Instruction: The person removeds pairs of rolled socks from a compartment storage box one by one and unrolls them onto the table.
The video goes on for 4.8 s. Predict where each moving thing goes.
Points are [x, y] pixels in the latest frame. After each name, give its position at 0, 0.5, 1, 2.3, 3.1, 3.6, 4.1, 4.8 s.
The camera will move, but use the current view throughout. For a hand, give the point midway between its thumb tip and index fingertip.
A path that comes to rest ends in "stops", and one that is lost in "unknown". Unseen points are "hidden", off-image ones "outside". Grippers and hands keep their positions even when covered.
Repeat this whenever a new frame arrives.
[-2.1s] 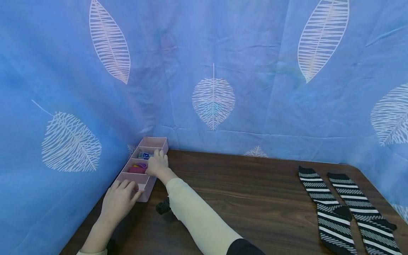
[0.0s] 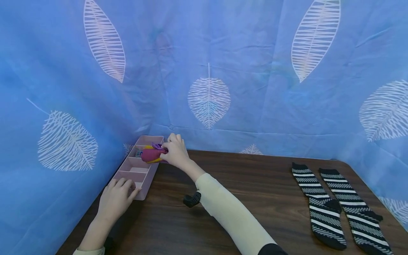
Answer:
magenta sock with purple cuff and yellow toe: [151, 154] [170, 165] [194, 175] [205, 187] [212, 188] [223, 193] [230, 199] [230, 198]
left hand: [141, 189] [141, 190] [141, 189] [202, 182] [215, 184] [227, 188] [239, 193] [239, 188]
right hand: [166, 152] [185, 162] [208, 173] [216, 194] [219, 210] [220, 221] [229, 230] [232, 237]

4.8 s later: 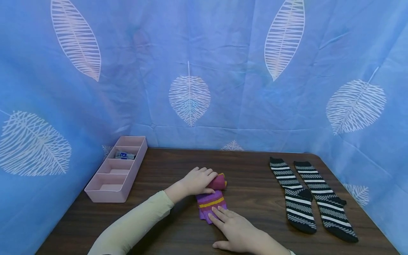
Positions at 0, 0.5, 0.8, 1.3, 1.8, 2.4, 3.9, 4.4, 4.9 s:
magenta sock with purple cuff and yellow toe: [212, 194] [207, 191] [207, 190] [205, 185] [204, 183] [203, 181] [202, 181] [204, 182] [208, 183]
left hand: [221, 184] [220, 175] [218, 175] [214, 168] [209, 162] [197, 160] [191, 159] [184, 169] [182, 193]
right hand: [215, 231] [214, 230] [214, 231] [215, 230] [215, 230] [216, 229] [216, 229] [231, 214] [244, 192]

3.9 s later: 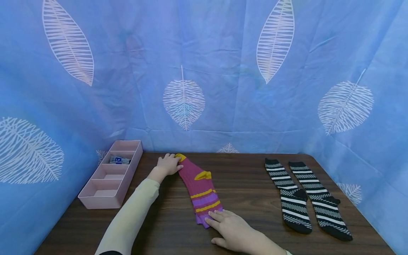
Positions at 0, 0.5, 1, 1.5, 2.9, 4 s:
magenta sock with purple cuff and yellow toe: [198, 184] [200, 185] [204, 186] [213, 192] [253, 194] [255, 192]
left hand: [187, 162] [179, 173] [178, 197] [194, 235] [272, 246] [279, 243]
right hand: [213, 232] [228, 216] [240, 194] [239, 177] [254, 168] [257, 166]

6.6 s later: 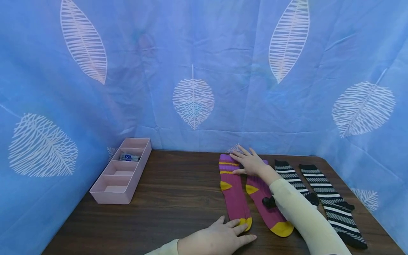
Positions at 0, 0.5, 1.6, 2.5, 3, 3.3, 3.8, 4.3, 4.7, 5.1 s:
left hand: [255, 250] [248, 242] [181, 209] [132, 186] [126, 186] stops
right hand: [236, 163] [236, 162] [209, 163] [176, 174] [165, 172] [159, 168] [149, 160] [141, 159] stops

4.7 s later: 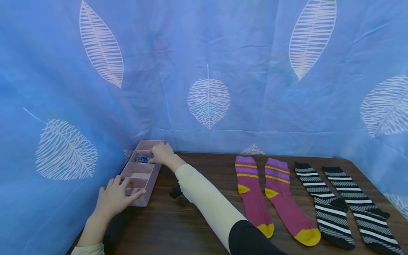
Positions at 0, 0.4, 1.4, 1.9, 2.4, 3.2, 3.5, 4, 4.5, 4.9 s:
pair of gray socks with blue label: [143, 159] [144, 158] [143, 158] [142, 154] [143, 150] [174, 153] [183, 157] [193, 173] [198, 183] [199, 187]
left hand: [143, 186] [144, 186] [144, 184] [144, 185] [143, 184] [143, 185] [143, 185] [144, 185] [145, 185] [170, 179]
right hand: [154, 160] [156, 160] [156, 163] [154, 158] [155, 151] [186, 154] [196, 160] [206, 174] [212, 185] [211, 188]

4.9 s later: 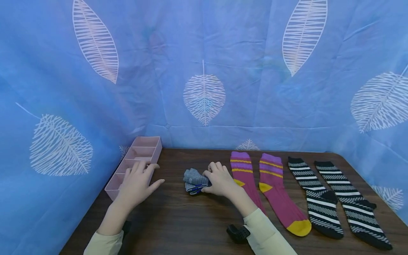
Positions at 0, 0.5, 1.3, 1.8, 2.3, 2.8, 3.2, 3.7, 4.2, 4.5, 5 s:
pair of gray socks with blue label: [194, 181] [197, 183] [196, 185] [195, 188] [196, 187] [197, 184] [198, 184] [200, 185] [204, 186] stops
left hand: [165, 174] [190, 188] [205, 210] [205, 214] [205, 215] [205, 215] [205, 214] [205, 216] [208, 219] stops
right hand: [207, 183] [207, 184] [203, 183] [200, 181] [199, 175] [203, 168] [206, 167] [209, 165] [212, 161] stops

